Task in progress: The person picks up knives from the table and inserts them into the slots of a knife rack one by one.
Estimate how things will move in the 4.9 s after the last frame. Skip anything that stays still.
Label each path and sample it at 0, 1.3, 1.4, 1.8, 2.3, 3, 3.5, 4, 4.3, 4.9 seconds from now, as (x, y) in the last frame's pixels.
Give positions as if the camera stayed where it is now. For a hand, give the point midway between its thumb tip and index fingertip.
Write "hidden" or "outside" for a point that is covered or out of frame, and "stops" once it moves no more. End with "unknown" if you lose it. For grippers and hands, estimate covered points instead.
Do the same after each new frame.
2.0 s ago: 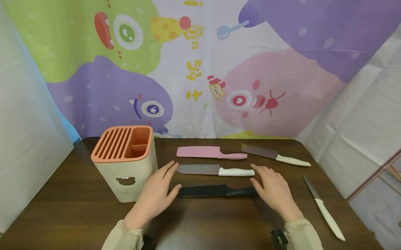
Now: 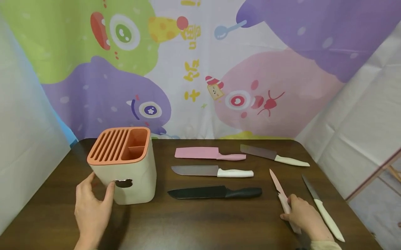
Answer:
small pale pink paring knife: (283, 199) (284, 194) (285, 193) (289, 189) (288, 181) (287, 176) (282, 174) (268, 173) (258, 169) (234, 165)
left hand: (106, 175) (109, 175) (109, 175) (110, 176) (110, 176) (109, 176) (109, 176) (103, 170) (98, 164) (143, 158)
right hand: (278, 205) (283, 198) (283, 197) (289, 192) (290, 181) (290, 167) (284, 161) (271, 158) (260, 154) (234, 153)

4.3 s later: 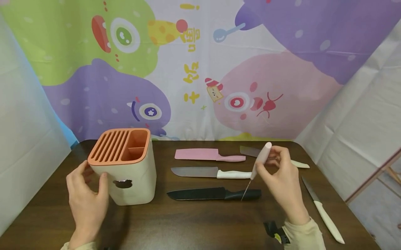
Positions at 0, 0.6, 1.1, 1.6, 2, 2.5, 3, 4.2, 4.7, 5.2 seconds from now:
small pale pink paring knife: (256, 170) (233, 166) (218, 169) (211, 170) (208, 172) (205, 174) (202, 174) (185, 173) (167, 168) (151, 157)
left hand: (98, 165) (142, 159) (185, 160) (206, 167) (206, 167) (204, 166) (203, 166) (184, 165) (163, 160) (142, 151)
right hand: (258, 155) (233, 154) (217, 157) (209, 160) (206, 163) (203, 164) (206, 163) (239, 169) (267, 176) (281, 187)

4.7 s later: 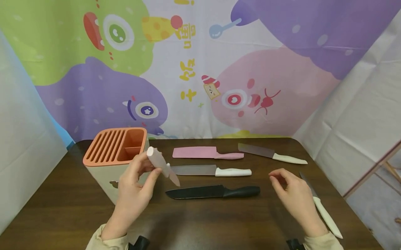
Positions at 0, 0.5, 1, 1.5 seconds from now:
small pale pink paring knife: (164, 167) (147, 157) (122, 150) (98, 145)
left hand: (160, 159) (138, 152) (109, 145) (81, 142)
right hand: (265, 174) (280, 184) (294, 195) (304, 203)

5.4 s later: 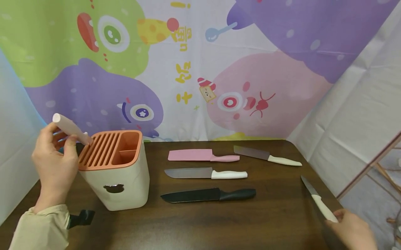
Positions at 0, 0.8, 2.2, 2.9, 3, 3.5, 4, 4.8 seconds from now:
cream-handled pointed utility knife: (319, 201) (323, 195) (318, 181) (305, 170) (303, 169) (291, 167) (277, 167) (251, 166)
left hand: (74, 127) (80, 125) (86, 125) (90, 130) (90, 130) (87, 134) (88, 139) (106, 148)
right hand: (321, 213) (328, 199) (325, 177) (314, 162) (313, 161) (301, 156) (284, 150) (256, 146)

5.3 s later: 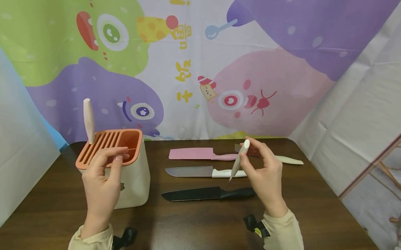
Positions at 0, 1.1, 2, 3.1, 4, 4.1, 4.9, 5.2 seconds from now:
cream-handled pointed utility knife: (237, 164) (206, 171) (199, 174) (198, 176) (192, 175) (192, 174) (173, 168) (165, 163)
left hand: (125, 150) (175, 158) (197, 171) (198, 172) (193, 170) (192, 169) (174, 162) (164, 158)
right hand: (239, 146) (206, 152) (199, 159) (198, 160) (199, 161) (200, 161) (211, 165) (217, 168)

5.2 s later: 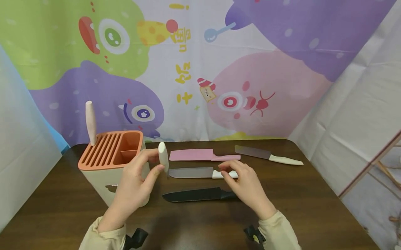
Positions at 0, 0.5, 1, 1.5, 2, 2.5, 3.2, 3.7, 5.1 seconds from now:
cream-handled pointed utility knife: (165, 164) (154, 157) (142, 152) (121, 145) (96, 141) (80, 139) (57, 138) (51, 138) (76, 149)
left hand: (165, 159) (153, 153) (139, 147) (116, 140) (89, 134) unknown
right hand: (217, 168) (224, 173) (234, 179) (241, 185) (245, 188) stops

